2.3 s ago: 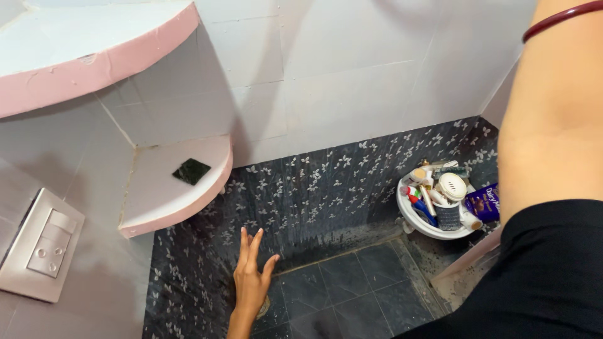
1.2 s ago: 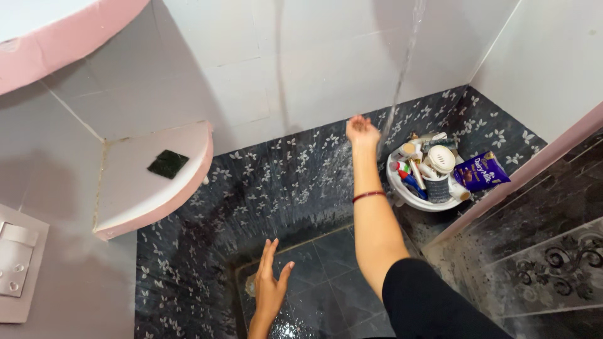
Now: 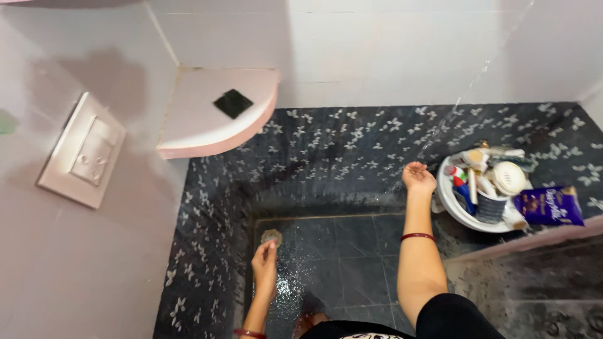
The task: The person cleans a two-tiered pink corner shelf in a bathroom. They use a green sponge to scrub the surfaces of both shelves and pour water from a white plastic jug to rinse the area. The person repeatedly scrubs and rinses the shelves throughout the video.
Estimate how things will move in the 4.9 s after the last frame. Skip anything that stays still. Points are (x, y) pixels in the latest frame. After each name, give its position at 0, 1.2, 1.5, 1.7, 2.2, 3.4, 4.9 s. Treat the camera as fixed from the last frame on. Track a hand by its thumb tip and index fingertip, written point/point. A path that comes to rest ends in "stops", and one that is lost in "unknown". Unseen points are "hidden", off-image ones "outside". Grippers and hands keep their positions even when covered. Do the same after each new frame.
dark green scouring pad: (233, 104) (236, 99) (209, 123) (238, 118) (202, 140) (278, 97) (245, 102)
left hand: (273, 244)/(276, 240) (228, 273)/(224, 267) (230, 248)/(221, 240) (219, 223)/(207, 211) (212, 176)/(195, 161) (209, 146)/(213, 145) (210, 146)/(212, 145)
right hand: (424, 166)/(427, 162) (243, 112)/(243, 98) (211, 153)/(216, 132) (240, 126)/(249, 110) (199, 151)/(198, 135) (278, 103)/(280, 90) (234, 113)/(232, 95)

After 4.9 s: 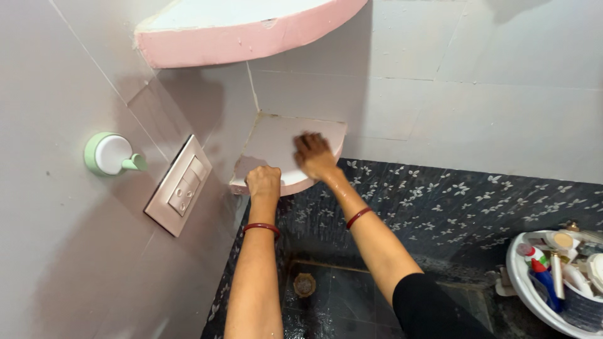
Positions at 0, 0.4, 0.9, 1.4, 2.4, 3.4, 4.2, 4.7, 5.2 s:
dark green scouring pad: (305, 144) (305, 157) (272, 165) (272, 165) (252, 159) (282, 164) (265, 145) (297, 138) (267, 122)
left hand: (267, 181)/(269, 179) (269, 182)/(271, 181) (275, 187)/(256, 166) (308, 184)/(285, 161) (289, 163)/(268, 151) (311, 171)/(296, 159) (296, 152)/(280, 142) (322, 145)/(310, 139) (302, 120)/(278, 115)
right hand: (296, 154)/(297, 137) (303, 168)/(296, 156) (284, 157)/(275, 141) (309, 139)/(312, 135) (310, 141)/(311, 137) (312, 146)/(310, 139) (316, 146)/(316, 132) stops

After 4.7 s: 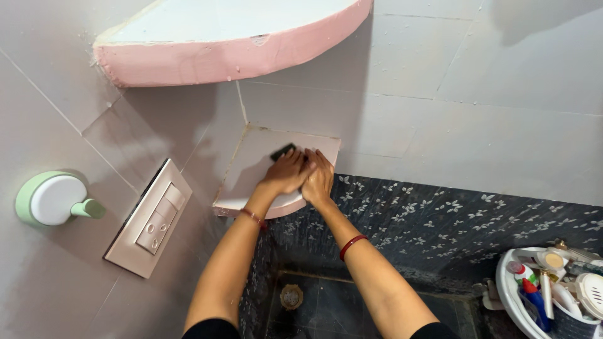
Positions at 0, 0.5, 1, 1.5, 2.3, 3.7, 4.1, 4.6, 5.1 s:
dark green scouring pad: (285, 154) (253, 136) (249, 141) (293, 149) (281, 189) (254, 153) (292, 167) (306, 144) (253, 160)
left hand: (312, 164)/(299, 155) (291, 135)/(265, 128) (286, 146)/(266, 135) (312, 146)/(308, 143) (270, 180)/(247, 168) (260, 179)/(238, 162) (260, 179)/(239, 162) (259, 179)/(236, 162) (257, 178)/(233, 163)
right hand: (306, 163)/(308, 150) (309, 167)/(308, 150) (310, 167)/(309, 151) (305, 165)/(313, 145) (284, 200)/(274, 189) (256, 166)/(251, 150) (286, 179)/(288, 162) (301, 154)/(303, 139) (256, 172)/(253, 158)

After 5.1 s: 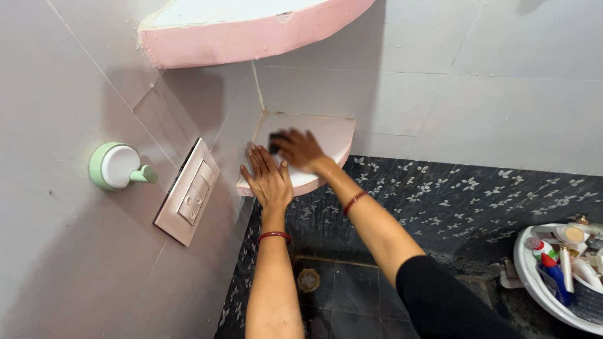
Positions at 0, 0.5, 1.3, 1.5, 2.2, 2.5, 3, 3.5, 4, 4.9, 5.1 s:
dark green scouring pad: (278, 143) (298, 160) (325, 178) (344, 143) (355, 132) (350, 148) (320, 179) (266, 187) (255, 189) (297, 183) (307, 182)
left hand: (284, 159)/(260, 146) (285, 159)/(259, 146) (284, 160)/(264, 148) (285, 160)/(265, 148) (287, 161)/(268, 148) (287, 160)/(268, 147) (289, 165)/(270, 149) (307, 201)/(280, 186) (297, 187)/(264, 186) (337, 199)/(303, 180) (338, 201)/(313, 180)
right hand: (282, 153)/(278, 141) (295, 171)/(297, 155) (309, 184)/(331, 169) (337, 146)/(342, 141) (352, 132)/(356, 130) (345, 149)/(354, 142) (330, 179)/(310, 189) (274, 196)/(264, 177) (317, 148)/(310, 131) (323, 145)/(318, 133) (323, 147)/(317, 134)

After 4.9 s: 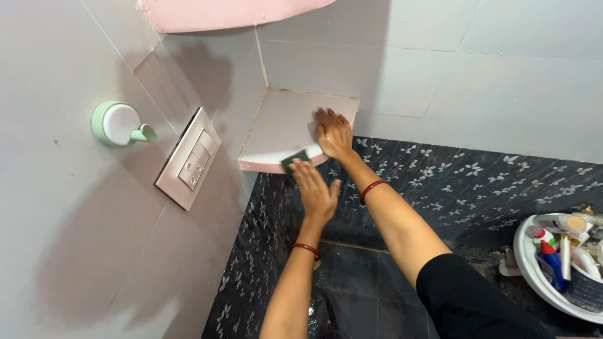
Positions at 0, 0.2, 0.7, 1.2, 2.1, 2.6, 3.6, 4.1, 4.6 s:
dark green scouring pad: (295, 162) (305, 162) (285, 144) (288, 143) (268, 131) (255, 136) (334, 108) (299, 153) (344, 130)
left hand: (334, 178)/(301, 159) (335, 181)/(311, 160) (307, 149)/(288, 133) (284, 169)/(261, 147) (276, 172)/(258, 147) (271, 173)/(257, 153) (264, 167)/(257, 154) (261, 165)/(255, 153) (258, 163)/(258, 158)
right hand: (322, 126)/(318, 114) (322, 128)/(317, 114) (323, 127)/(318, 113) (300, 137)/(294, 120) (264, 148)/(260, 130) (258, 142)/(255, 126) (323, 116)/(332, 105) (299, 165)/(292, 152) (337, 134)/(350, 122)

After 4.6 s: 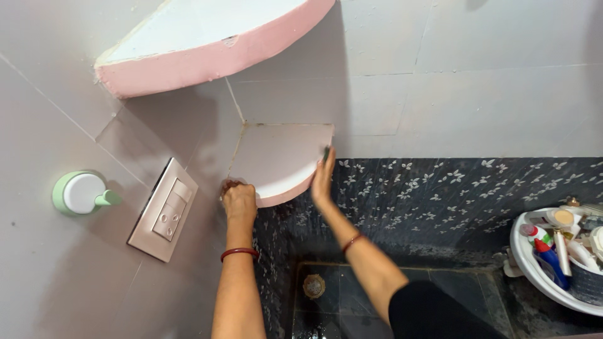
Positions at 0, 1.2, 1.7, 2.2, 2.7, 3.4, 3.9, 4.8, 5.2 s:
dark green scouring pad: (326, 155) (272, 171) (245, 168) (319, 141) (341, 69) outside (159, 21) (130, 45) (169, 43)
left hand: (244, 199)/(245, 194) (249, 203)/(241, 192) (254, 207)/(238, 185) (253, 206)/(236, 184) (241, 196)/(234, 182) (237, 136)/(210, 114) (183, 83)/(152, 54) (178, 82)/(161, 60) (166, 78)/(144, 52)
right hand: (319, 161)/(331, 148) (267, 176)/(269, 157) (240, 182)/(237, 167) (311, 144)/(315, 134) (327, 59)/(331, 72) outside (158, 28)/(155, 22) (141, 39)/(127, 35) (181, 40)/(174, 32)

